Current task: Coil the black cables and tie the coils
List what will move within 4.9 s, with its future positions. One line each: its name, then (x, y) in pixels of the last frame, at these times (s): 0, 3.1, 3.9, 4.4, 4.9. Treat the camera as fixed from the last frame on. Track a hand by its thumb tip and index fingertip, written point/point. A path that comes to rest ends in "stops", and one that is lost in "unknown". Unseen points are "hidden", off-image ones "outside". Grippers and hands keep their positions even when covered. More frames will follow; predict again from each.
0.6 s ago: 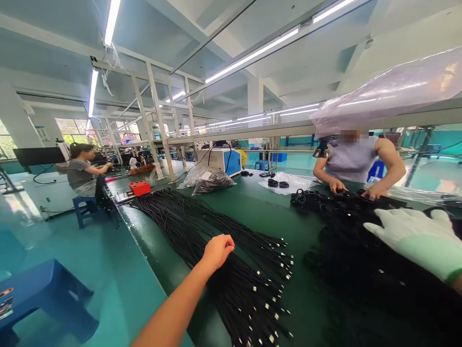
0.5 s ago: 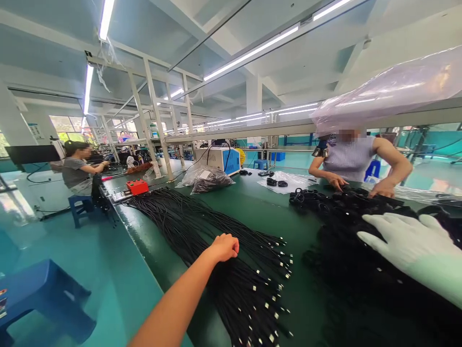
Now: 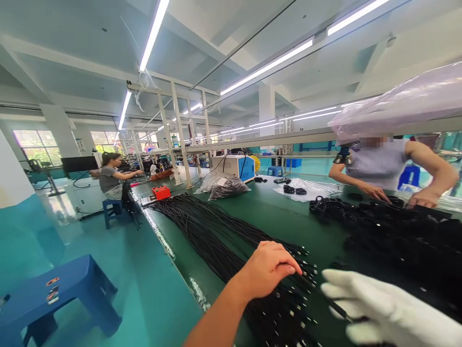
black cable: (307, 284) outside outside outside outside
left hand: (272, 264)/(283, 273) (315, 345)/outside (317, 338)/outside outside outside
right hand: (327, 296)/(306, 288) outside outside outside outside

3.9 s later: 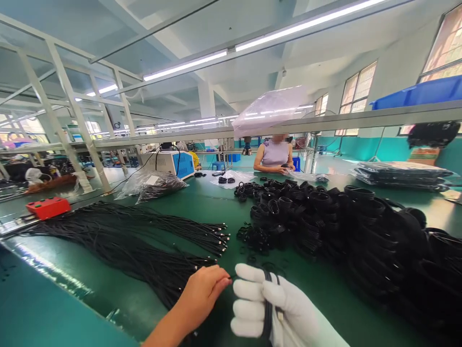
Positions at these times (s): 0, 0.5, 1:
black cable: (269, 307) (253, 341) (259, 320)
left hand: (216, 281)/(218, 296) (228, 324)/(221, 321) (218, 305)/(220, 327)
right hand: (254, 292)/(232, 276) (232, 339)/outside (242, 295)/(223, 280)

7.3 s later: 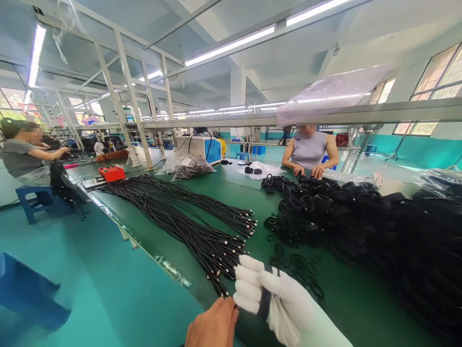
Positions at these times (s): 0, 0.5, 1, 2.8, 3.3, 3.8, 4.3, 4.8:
black cable: (266, 297) (266, 293) (254, 318) (272, 321) (277, 331) (271, 310) (274, 296) (269, 299)
left hand: (217, 312)/(226, 325) (229, 315)/(230, 327) (227, 308)/(228, 305) (245, 308)/(260, 291) (252, 316)/(270, 318) (244, 288)/(259, 296) (240, 274)/(249, 267) (234, 279)/(241, 275)
right hand: (249, 278)/(232, 263) (243, 278)/(232, 264) (232, 340)/(215, 326) unknown

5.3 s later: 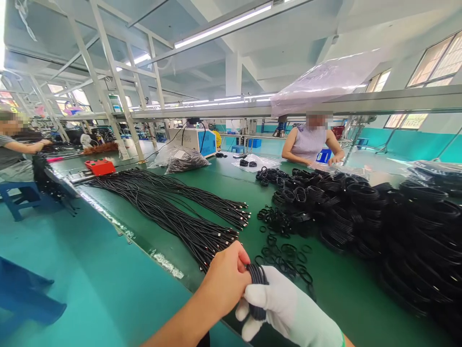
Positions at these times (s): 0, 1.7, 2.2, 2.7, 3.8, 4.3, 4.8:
black cable: (258, 290) (281, 263) (283, 264) (264, 278) (272, 285) (268, 282) (264, 269)
left hand: (231, 274)/(232, 267) (242, 260)/(241, 269) (237, 309)/(251, 301) (256, 309)/(254, 268) (238, 261)/(263, 263) (237, 259)/(254, 260) (237, 258)/(252, 243)

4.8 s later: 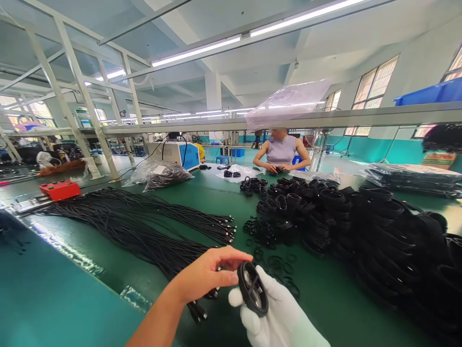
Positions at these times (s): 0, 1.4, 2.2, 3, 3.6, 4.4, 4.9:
black cable: (253, 288) (247, 301) (247, 299) (291, 240) (261, 272) hidden hidden
left hand: (224, 280)/(238, 261) (219, 275)/(234, 278) (216, 287)/(234, 284) (210, 266)/(214, 267) (230, 256)/(245, 257) unknown
right hand: (238, 267)/(224, 282) (233, 310)/(219, 285) (229, 330)/(219, 290) (282, 242)/(263, 228) (247, 282)/(236, 262) (272, 197)/(272, 189) unknown

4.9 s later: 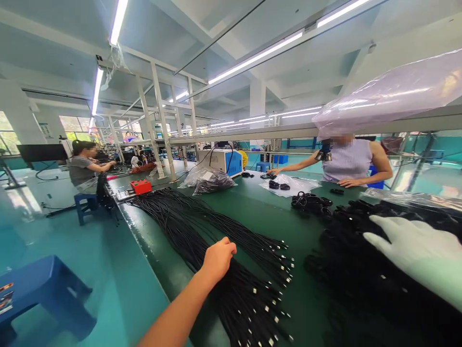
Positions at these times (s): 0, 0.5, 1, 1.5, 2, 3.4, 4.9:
black cable: (235, 254) (306, 293) outside outside outside outside outside
left hand: (218, 252)/(220, 254) (247, 254)/(257, 259) (313, 326)/outside (288, 312)/(287, 330) outside unknown

